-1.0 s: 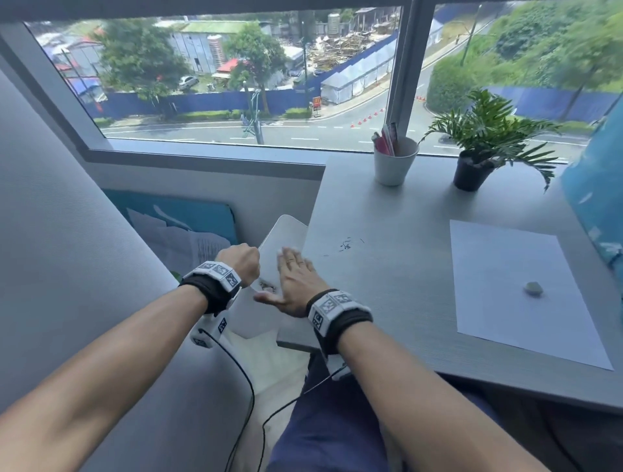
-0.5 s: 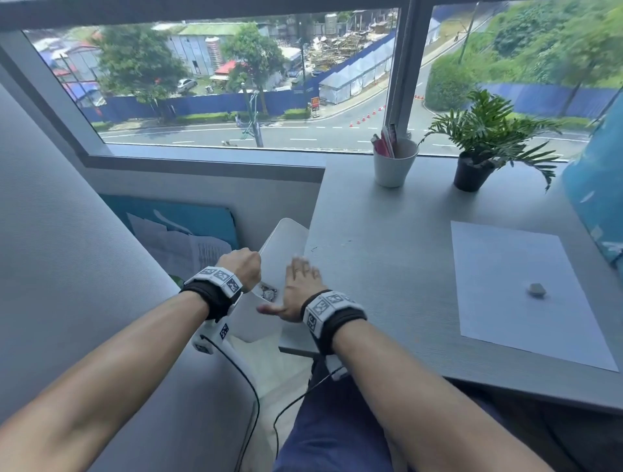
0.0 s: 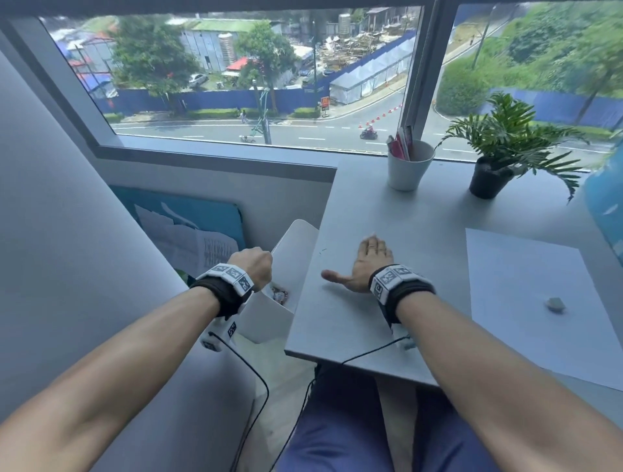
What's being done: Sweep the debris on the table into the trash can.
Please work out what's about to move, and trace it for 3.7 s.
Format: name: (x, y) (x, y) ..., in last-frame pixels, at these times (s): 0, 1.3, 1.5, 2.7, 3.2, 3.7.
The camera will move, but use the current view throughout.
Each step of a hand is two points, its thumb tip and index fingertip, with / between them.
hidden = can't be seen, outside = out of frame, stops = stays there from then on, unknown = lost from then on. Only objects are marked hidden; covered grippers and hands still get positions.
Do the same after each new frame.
white plastic trash can: (281, 280) (283, 279) (281, 278) (272, 301) (276, 304) hidden
left hand: (262, 266)/(257, 271) (262, 269)/(257, 271) (262, 269)/(256, 271) (251, 287)/(245, 290) (243, 307)/(241, 312) unknown
right hand: (323, 273)/(366, 239) (268, 299)/(306, 255) (255, 302)/(281, 268) (244, 322)/(276, 278) (356, 324)/(340, 246) unknown

